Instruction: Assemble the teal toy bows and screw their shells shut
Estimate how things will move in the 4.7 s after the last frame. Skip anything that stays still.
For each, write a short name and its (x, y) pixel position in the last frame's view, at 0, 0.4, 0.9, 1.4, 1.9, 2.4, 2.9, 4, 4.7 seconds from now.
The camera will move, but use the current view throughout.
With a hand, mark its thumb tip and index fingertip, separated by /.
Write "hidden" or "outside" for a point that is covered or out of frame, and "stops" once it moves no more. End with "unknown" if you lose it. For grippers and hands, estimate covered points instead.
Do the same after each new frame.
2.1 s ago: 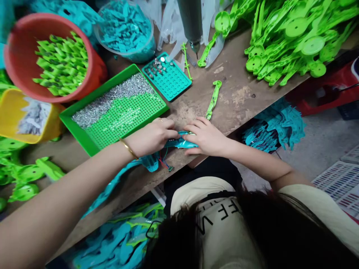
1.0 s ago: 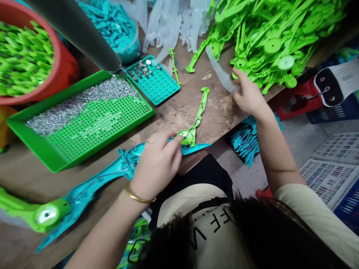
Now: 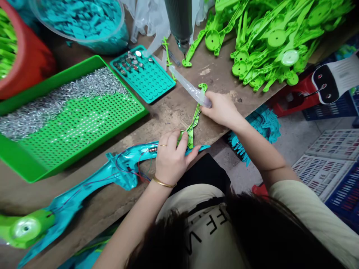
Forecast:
translucent white plastic blade insert: (191, 88) (198, 129) (198, 119) (241, 97) (208, 114) (190, 115) (187, 124) (186, 125) (182, 116)
right hand: (202, 108)/(203, 105) (215, 103)/(208, 105) (201, 125)/(203, 125) (225, 111)/(225, 103) (204, 117)/(205, 116) (204, 123)/(199, 120) (199, 123)/(193, 124) (199, 122)/(199, 125) (196, 124)/(195, 120)

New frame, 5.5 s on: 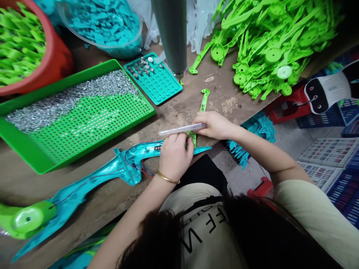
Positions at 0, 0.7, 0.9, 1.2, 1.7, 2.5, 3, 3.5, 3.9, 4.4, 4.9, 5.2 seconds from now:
translucent white plastic blade insert: (183, 129) (179, 129) (178, 131) (179, 129) (177, 129) (176, 144) (224, 83) stops
teal toy bow shell with wiring: (127, 166) (127, 166) (126, 166) (126, 167) (126, 167) (124, 168) (123, 168) (122, 166) (123, 166) (123, 165) (124, 159) (125, 159)
left hand: (189, 139)/(189, 137) (172, 153)/(172, 148) (173, 150)/(172, 148) (175, 146)/(173, 147) (171, 146)/(171, 148) (171, 146)/(172, 148) (175, 146)/(176, 145) (193, 134)/(193, 135) (192, 132)/(192, 137) stops
right hand: (195, 130)/(194, 131) (193, 131)/(194, 132) (193, 131)/(193, 132) (193, 131)/(193, 132) (192, 131)/(191, 130) (187, 146)/(184, 133) (201, 128)/(198, 124) (197, 128)/(195, 127) (197, 126)/(197, 130) (196, 127)/(196, 130) (195, 127)/(194, 120) (201, 122)/(198, 121)

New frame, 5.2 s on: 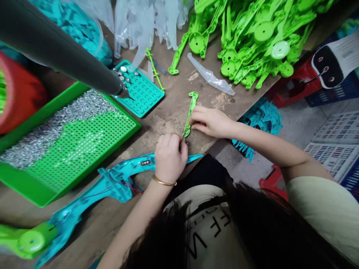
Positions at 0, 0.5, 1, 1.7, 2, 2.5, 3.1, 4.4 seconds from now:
left hand: (182, 140)/(184, 143) (183, 140)/(188, 134) (186, 141)/(188, 124) (186, 140)/(187, 124) (184, 140)/(184, 125) (186, 140)/(189, 126) (185, 144)/(183, 139) (184, 141)/(187, 140)
right hand: (192, 127)/(189, 126) (189, 127)/(189, 123) (192, 119)/(191, 118) (194, 123)/(190, 119) (192, 126)/(189, 122) (194, 121)/(190, 117) (188, 134)/(184, 132) (187, 133)/(186, 134)

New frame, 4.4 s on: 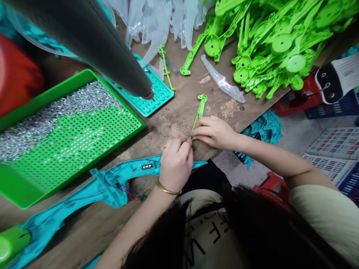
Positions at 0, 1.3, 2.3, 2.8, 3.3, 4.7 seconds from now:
left hand: (191, 145)/(194, 145) (190, 145)/(195, 135) (179, 160)/(179, 155) (177, 155)/(176, 154) (175, 156)/(176, 156) (171, 159)/(173, 157)
right hand: (194, 137)/(192, 137) (202, 124)/(198, 122) (192, 145)/(191, 142) (188, 145)/(186, 139) (187, 146)/(185, 140) (188, 144)/(188, 142)

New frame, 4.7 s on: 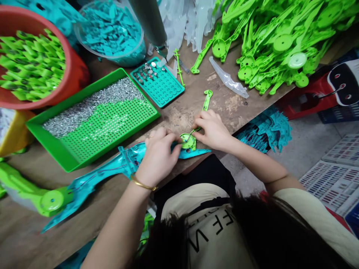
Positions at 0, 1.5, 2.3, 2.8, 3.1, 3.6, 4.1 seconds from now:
teal toy bow shell with wiring: (130, 161) (127, 165) (124, 166) (125, 167) (124, 168) (124, 169) (121, 170)
left hand: (179, 144)/(180, 144) (179, 161)/(175, 149) (155, 145)/(157, 147) (148, 148)/(156, 149) (146, 148)/(156, 149) (140, 150)/(163, 148) (155, 156)/(167, 151)
right hand: (194, 133)/(194, 132) (191, 137)/(193, 134) (192, 136)/(194, 133) (189, 138)/(186, 135) (172, 152)/(171, 150) (167, 159)/(169, 152) (165, 164)/(170, 150)

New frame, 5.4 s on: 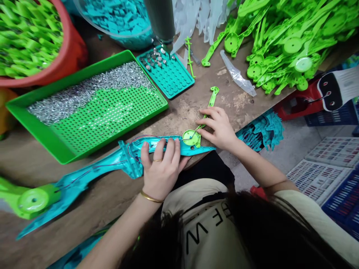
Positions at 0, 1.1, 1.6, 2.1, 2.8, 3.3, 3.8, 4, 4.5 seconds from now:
translucent white plastic blade insert: (237, 75) (237, 75) (236, 73) (261, 53) (214, 116) (209, 116) (208, 120) stops
right hand: (197, 131)/(196, 125) (186, 136)/(183, 133) (235, 87)/(238, 78) (262, 78)/(249, 72) (208, 121)/(211, 121) (203, 125)/(212, 126) (208, 115)/(212, 95) (213, 97)/(213, 93) (213, 99)/(214, 89)

